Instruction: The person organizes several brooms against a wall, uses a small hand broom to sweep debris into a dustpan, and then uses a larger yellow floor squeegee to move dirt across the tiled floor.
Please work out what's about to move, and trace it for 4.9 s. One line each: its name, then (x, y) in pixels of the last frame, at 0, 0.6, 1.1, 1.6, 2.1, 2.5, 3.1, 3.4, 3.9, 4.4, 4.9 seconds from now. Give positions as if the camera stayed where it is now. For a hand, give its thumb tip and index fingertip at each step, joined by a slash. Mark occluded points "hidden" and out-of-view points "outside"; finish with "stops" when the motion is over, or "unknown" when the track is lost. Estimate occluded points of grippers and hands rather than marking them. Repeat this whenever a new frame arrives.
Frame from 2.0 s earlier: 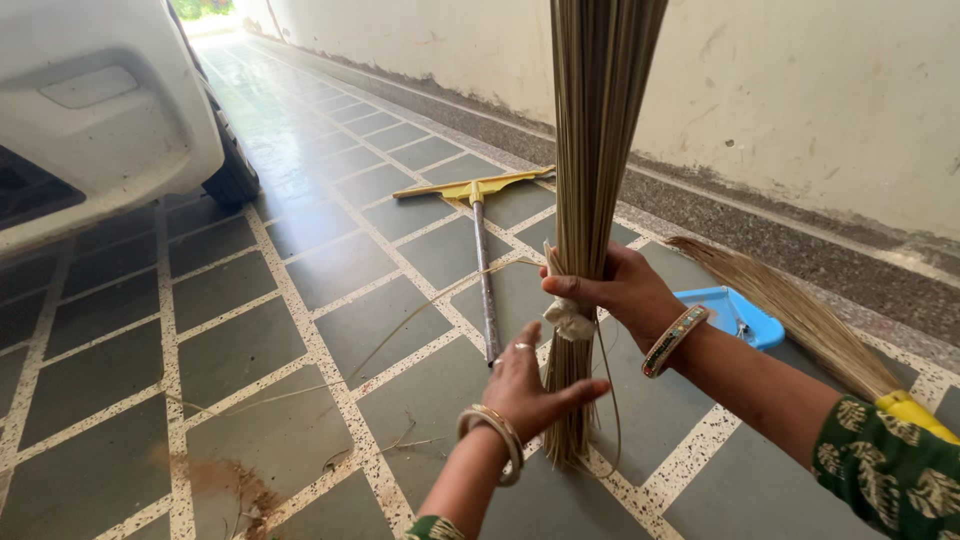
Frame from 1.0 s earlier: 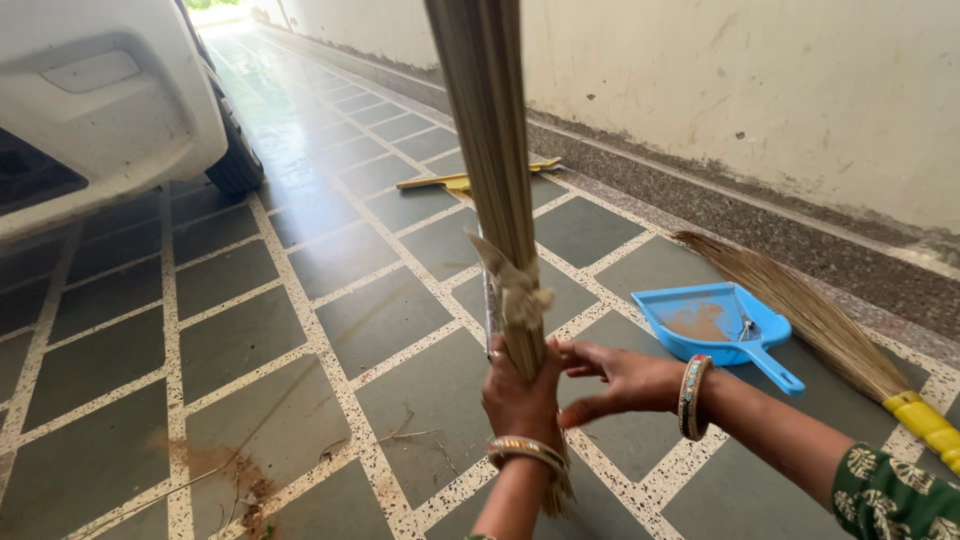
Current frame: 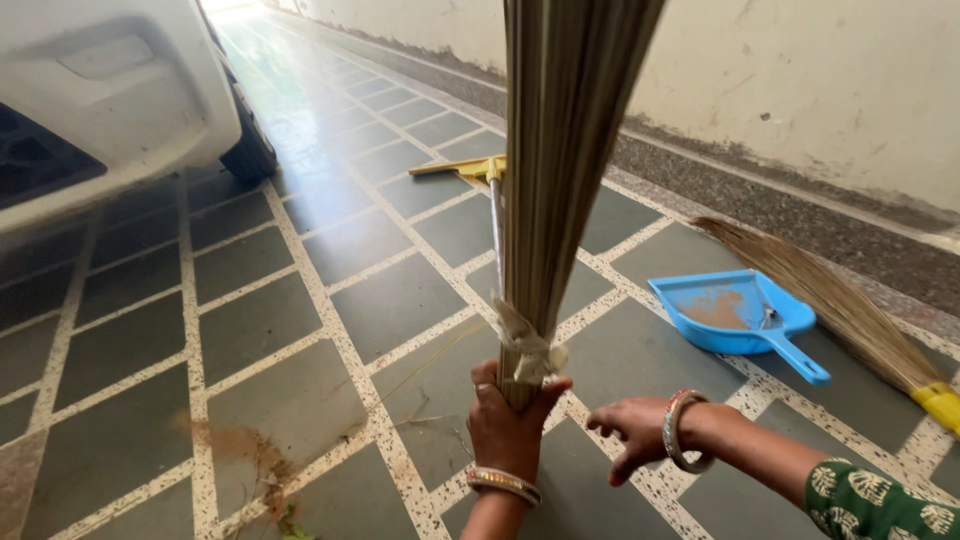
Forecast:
stick broom tied with white cloth: (552, 210) (534, 206) (372, 238) (388, 346) (337, 385) (350, 408) (298, 459) (273, 487) outside outside outside
left hand: (566, 381)/(507, 372) (604, 370)/(556, 359) (439, 332)/(412, 338) (309, 316)/(334, 316) (361, 350)/(357, 368) (206, 420)/(303, 369) (155, 525)/(261, 440) outside/(293, 506) (192, 510)/(216, 506) outside outside
right hand: (617, 484)/(593, 425) (561, 466)/(550, 431) (605, 441)/(595, 402) (664, 417)/(659, 372) (422, 440)/(410, 330) (407, 454)/(413, 418) (388, 488)/(394, 452) (355, 515)/(357, 477) outside/(263, 520) outside outside

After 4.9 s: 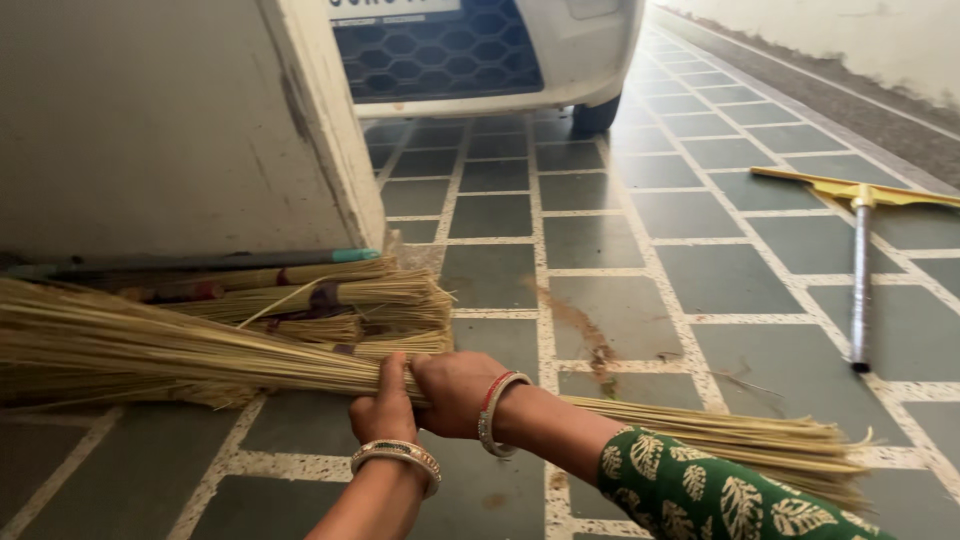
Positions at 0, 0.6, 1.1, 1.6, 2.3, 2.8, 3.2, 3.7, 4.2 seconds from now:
stick broom tied with white cloth: (345, 375) (262, 342) (240, 327) (232, 284) (164, 294) (175, 295) (178, 289) (119, 287) (133, 238)
left hand: (395, 352)/(399, 370) (298, 325)/(301, 335) (264, 303)/(267, 315) (337, 331)/(354, 343) (325, 309)/(304, 310) (297, 296)/(294, 304) (352, 323)/(374, 325) (329, 318)/(309, 343) (288, 269)/(301, 307)
right hand: (417, 414)/(428, 380) (369, 411)/(414, 304) (479, 410)/(485, 384) (455, 399)/(467, 373) (429, 453)/(444, 339) (455, 386)/(449, 344) (414, 393)/(425, 351) (352, 415)/(375, 311) (348, 346)/(369, 309)

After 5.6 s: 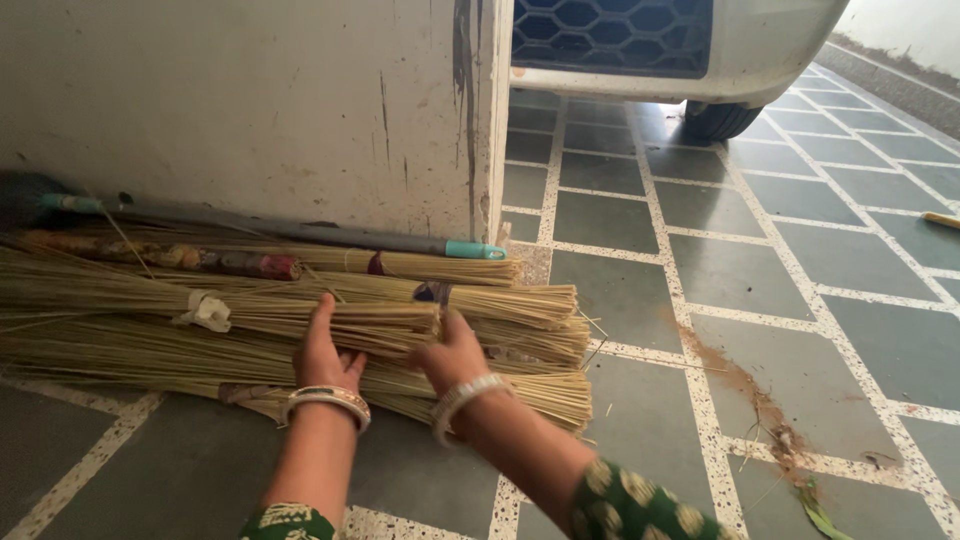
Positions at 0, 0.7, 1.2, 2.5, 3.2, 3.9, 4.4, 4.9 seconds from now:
stick broom tied with white cloth: (195, 307) (199, 311) (227, 315) (440, 347) stops
left hand: (329, 296)/(326, 314) (356, 306)/(356, 329) (455, 267)/(448, 284) (794, 353)/(774, 358) outside outside outside outside
right hand: (409, 359)/(425, 317) (445, 375)/(467, 328) (498, 353)/(517, 317) (860, 464)/(819, 427) outside outside outside outside

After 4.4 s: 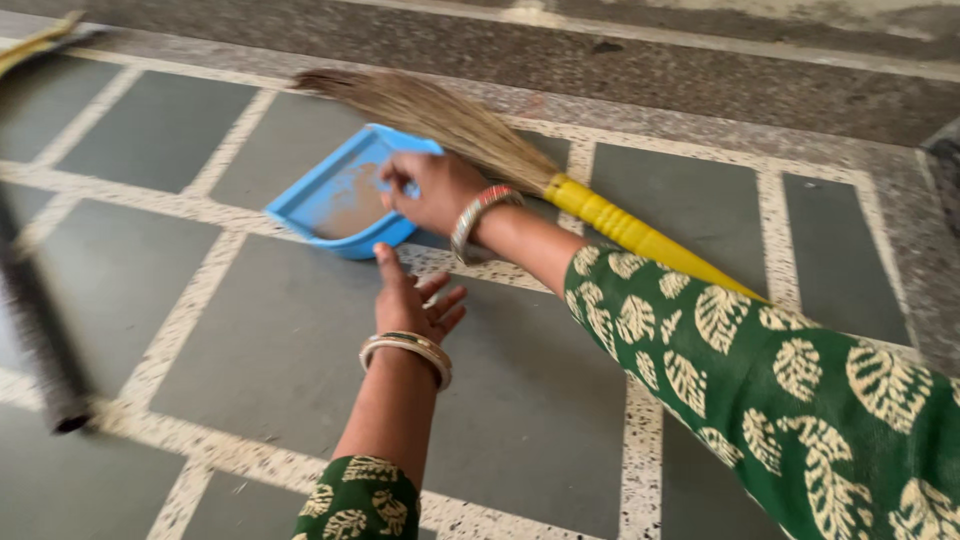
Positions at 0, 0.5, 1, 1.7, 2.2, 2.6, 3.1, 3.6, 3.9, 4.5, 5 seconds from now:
blue plastic dustpan: (353, 195) (353, 195) (360, 202) (323, 225) (100, 346) outside outside outside outside hidden hidden
grass broom with yellow handle: (547, 183) (547, 183) (571, 184) (521, 226) (300, 264) outside outside outside outside hidden hidden
left hand: (380, 245)/(415, 277) (426, 204)/(449, 218) (440, 200)/(438, 212) (357, 250)/(360, 259) (127, 402)/(135, 406) outside outside outside outside unknown
right hand: (384, 196)/(385, 178) (498, 244)/(519, 221) (543, 216)/(560, 154) (514, 256)/(537, 209) (341, 272)/(353, 210) (60, 453)/(88, 364) outside outside outside outside outside

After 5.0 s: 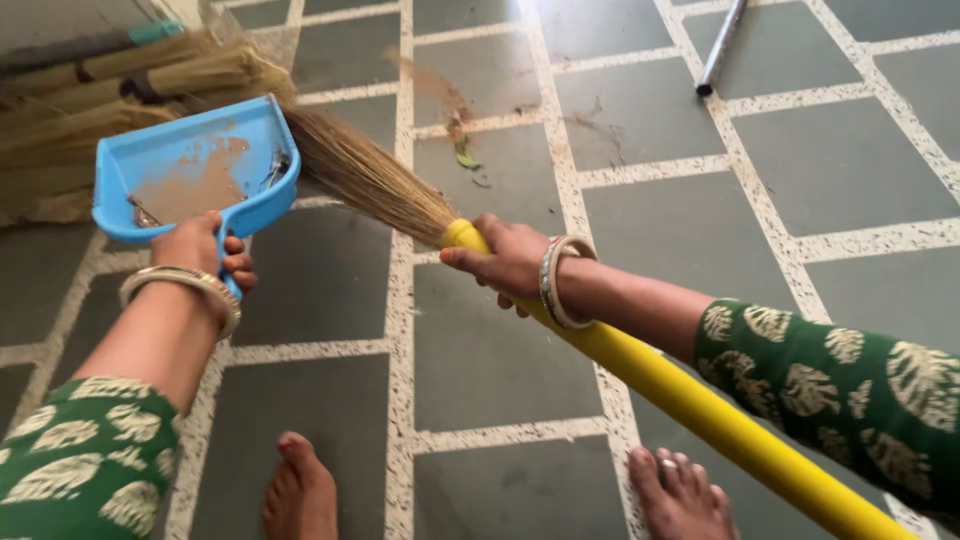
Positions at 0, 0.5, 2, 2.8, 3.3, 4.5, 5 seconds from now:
blue plastic dustpan: (195, 172) (209, 166) (85, 469) (91, 478) (56, 490) (172, 355) (87, 373)
grass broom with yellow handle: (458, 235) (478, 228) outside (517, 304) (363, 534) (412, 356) (411, 318)
left hand: (213, 213)/(216, 229) (245, 202)/(252, 222) (115, 507)/(121, 518) (123, 525)/(131, 531) (99, 524)/(108, 527) (200, 415)/(215, 428) (142, 416)/(154, 421)
right hand: (441, 256)/(470, 245) (462, 247)/(491, 235) outside/(464, 515) (490, 329)/(530, 312) outside/(383, 501) (388, 386)/(427, 342) (387, 341)/(430, 322)

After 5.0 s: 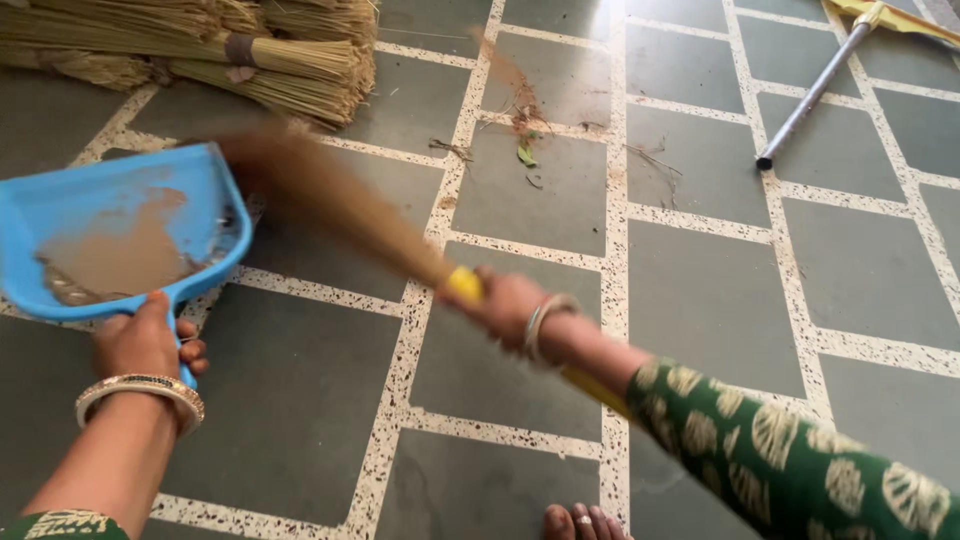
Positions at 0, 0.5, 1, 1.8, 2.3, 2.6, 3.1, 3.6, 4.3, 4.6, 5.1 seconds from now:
blue plastic dustpan: (120, 235) (165, 230) (285, 199) (336, 196) (378, 143) (367, 154) (415, 182) (484, 196) (506, 175) (499, 172) (476, 166)
grass broom with yellow handle: (461, 283) (540, 259) (618, 282) (698, 310) (613, 424) (670, 346) (751, 259) (777, 217) (784, 213) (761, 218) (752, 201)
left hand: (160, 296)/(168, 306) (193, 278)/(203, 286) (290, 256)/(286, 271) (314, 246)/(317, 258) (350, 201)/(346, 210) (359, 206)/(356, 222) (393, 230)/(390, 255) (445, 216)/(433, 235) (469, 194)/(452, 206) (457, 188)/(440, 200) (437, 184)/(423, 200)
right hand: (438, 296)/(472, 294) (514, 264)/(549, 269) (596, 279)/(618, 294) (673, 318)/(706, 327) (612, 444)/(629, 415) (657, 372)/(682, 352) (725, 266)/(749, 272) (768, 237)/(795, 226) (783, 249)/(783, 213) (763, 248)/(775, 229) (759, 236)/(758, 207)

